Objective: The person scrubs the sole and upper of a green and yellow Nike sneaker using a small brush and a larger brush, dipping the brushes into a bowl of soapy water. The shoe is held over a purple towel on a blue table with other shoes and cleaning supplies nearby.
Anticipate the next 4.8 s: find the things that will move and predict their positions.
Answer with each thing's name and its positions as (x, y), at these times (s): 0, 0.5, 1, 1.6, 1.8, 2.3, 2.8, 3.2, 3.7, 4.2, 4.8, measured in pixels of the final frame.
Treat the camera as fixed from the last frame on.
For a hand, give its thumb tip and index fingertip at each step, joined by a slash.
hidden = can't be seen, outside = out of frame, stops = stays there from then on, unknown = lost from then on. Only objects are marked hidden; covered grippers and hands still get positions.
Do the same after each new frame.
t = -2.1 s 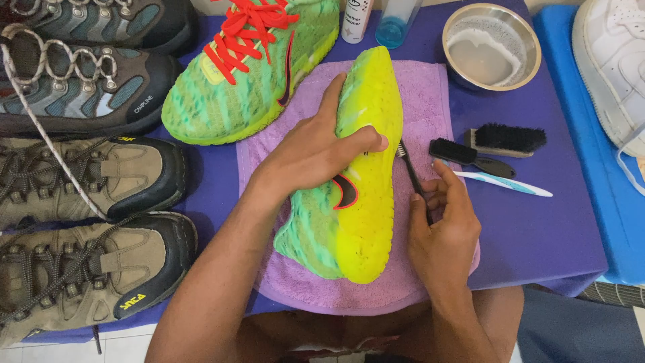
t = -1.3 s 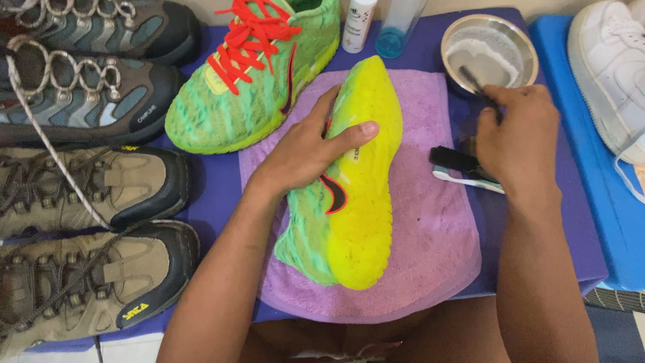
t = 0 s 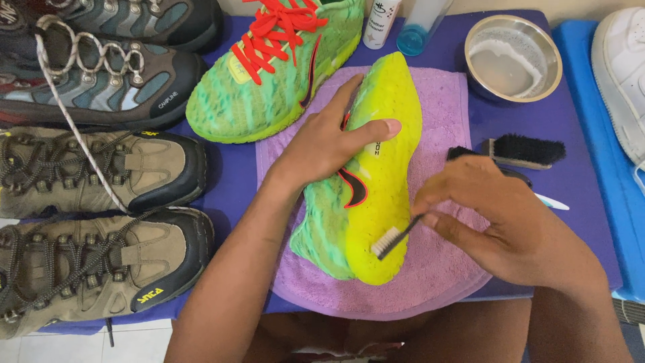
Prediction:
small black toothbrush with white bristles: (417, 218) (413, 217) (418, 220) (421, 213) (415, 230) (437, 201) (453, 182) (423, 238) (431, 240) (436, 234) (448, 236)
left hand: (393, 123)/(363, 73) (396, 131)/(373, 62) stops
right hand: (424, 221)/(413, 214) (372, 261)/(403, 222) (368, 260)/(410, 227) (374, 254)/(409, 219) (363, 273)/(401, 240) (375, 225)/(414, 207) (390, 195)/(439, 192) (371, 269)/(413, 243) (380, 270)/(414, 244) (391, 262)/(427, 232) (405, 254)/(437, 239)

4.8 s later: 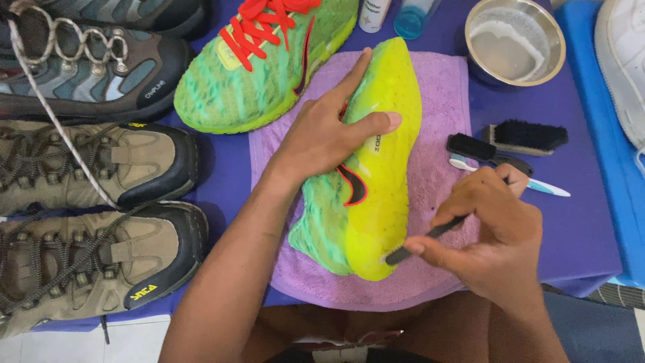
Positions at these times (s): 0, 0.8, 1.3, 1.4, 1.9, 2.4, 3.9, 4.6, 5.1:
small black toothbrush with white bristles: (448, 225) (446, 228) (418, 214) (414, 216) (423, 218) (434, 189) (436, 211) (416, 237) (412, 239)
left hand: (393, 116)/(369, 48) (379, 110)/(364, 48) (359, 95)/(363, 54) (359, 92)/(363, 54) (362, 99)/(365, 53) (363, 106)/(375, 55) (369, 113)/(389, 55) stops
right hand: (404, 244)/(437, 228) (408, 244)/(441, 230) (375, 236)/(408, 214) (367, 237)/(406, 218) (374, 233)/(416, 218) (399, 196)/(422, 190) (393, 223)/(427, 214) (371, 257)/(406, 239) (364, 260)/(400, 241)

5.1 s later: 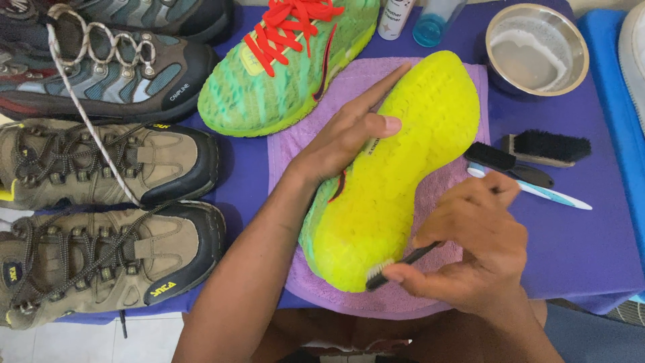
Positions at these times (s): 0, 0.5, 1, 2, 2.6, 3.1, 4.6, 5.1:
green and yellow Nike sneaker: (385, 173) (386, 173) (385, 175) (379, 175) (380, 176) (380, 178) (372, 134) (380, 138)
small black toothbrush with white bristles: (429, 246) (441, 168) (430, 157) (472, 103) (461, 89) (468, 85) (449, 211) (448, 166)
left hand: (391, 121)/(411, 66) (390, 118)/(410, 65) (389, 120)/(408, 66) (389, 104)/(406, 117) (394, 90)/(421, 112) (387, 96)/(420, 101) (327, 87)/(362, 75) (332, 91)/(382, 65)
right hand: (380, 265)/(416, 248) (392, 175)/(431, 168) (381, 180)/(416, 162) (426, 103)/(460, 102) (417, 100)/(443, 90) (419, 94)/(447, 87) (410, 226)/(430, 212) (384, 182)/(426, 169)

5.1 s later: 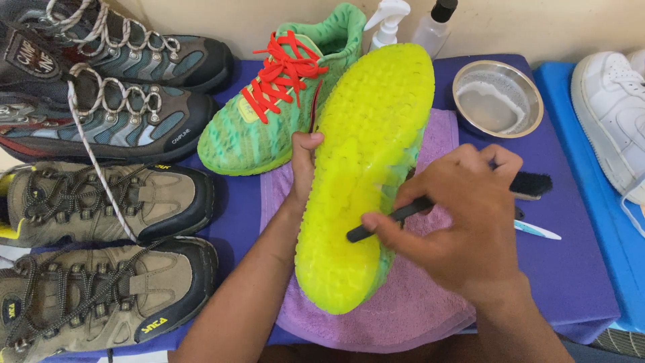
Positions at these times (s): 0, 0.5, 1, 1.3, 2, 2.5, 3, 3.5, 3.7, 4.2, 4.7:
green and yellow Nike sneaker: (363, 177) (367, 178) (366, 177) (366, 177) (371, 178) (371, 177) (385, 191) (390, 193) (390, 195) (376, 229) (381, 244)
small black toothbrush with white bristles: (418, 205) (459, 217) (486, 213) (462, 196) (435, 184) (491, 141) (450, 164) (469, 158) (499, 144) (499, 120) (467, 148)
left hand: (318, 137)/(362, 115) (315, 145)/(356, 124) (305, 161)/(335, 147) (301, 162)/(330, 149) (298, 168)/(328, 156) (323, 152)/(362, 137) (335, 146)/(375, 133) (351, 151)/(386, 125) (353, 151)/(380, 113) (373, 163)/(394, 137) (390, 179)/(421, 161)
right hand: (364, 219)/(399, 207) (396, 227)/(440, 224) (416, 218)/(462, 216) (399, 196)/(440, 198) (377, 191)/(414, 185) (443, 122)/(479, 138) (406, 171)/(446, 154) (422, 164)/(464, 158) (467, 126)/(494, 134) (465, 100)/(493, 109) (430, 153)/(461, 146)

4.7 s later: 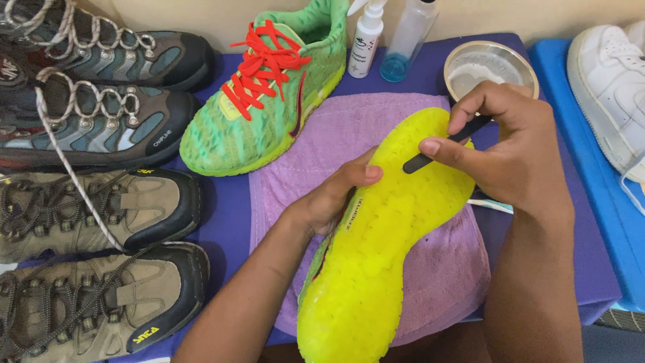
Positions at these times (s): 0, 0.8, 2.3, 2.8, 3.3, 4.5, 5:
green and yellow Nike sneaker: (375, 238) (374, 234) (375, 234) (375, 231) (349, 195) (351, 189) (368, 193)
small black toothbrush with white bristles: (460, 134) (470, 125) (462, 124) (487, 117) (509, 104) (426, 126) (443, 121)
left hand: (380, 172)/(414, 150) (374, 168)/(407, 142) (377, 167)/(407, 143) (369, 165)/(402, 142) (317, 130)/(367, 109) (343, 113)/(341, 91) (356, 135)/(332, 103)
right hand: (422, 142)/(454, 132) (431, 124)/(472, 118) (422, 119)/(466, 112) (448, 106)/(496, 104) (503, 75)/(511, 97) (372, 166)/(375, 142) (408, 156)/(424, 149)

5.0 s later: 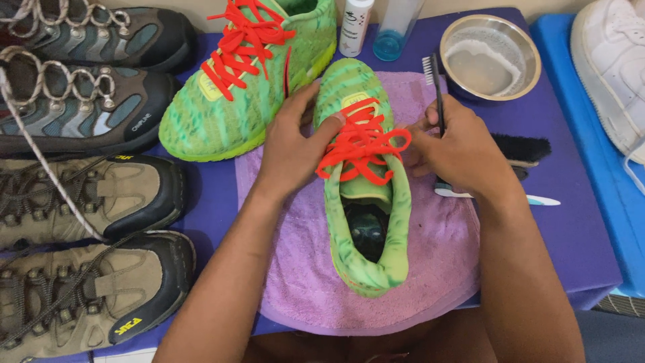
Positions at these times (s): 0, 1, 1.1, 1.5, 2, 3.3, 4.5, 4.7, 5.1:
green and yellow Nike sneaker: (361, 177) (361, 176) (357, 175) (346, 178) (335, 173) (336, 172) (334, 175) stops
small black toothbrush with white bristles: (439, 99) (480, 100) (475, 97) (473, 101) (468, 101) (476, 78) (530, 127) (555, 164) (486, 196)
left hand: (347, 115)/(322, 82) (330, 174)/(355, 131) (321, 159)/(350, 132) (302, 146)/(326, 133) (284, 140)/(315, 127) (293, 139)/(320, 119) (293, 143)/(321, 126) stops
right hand: (403, 137)/(420, 130) (479, 107)/(469, 95) (482, 102)/(468, 89) (481, 101)/(476, 81) (474, 108)/(479, 78) (466, 85)/(485, 84) (517, 167)/(524, 140) (564, 184)/(556, 158) (500, 208)/(492, 195)

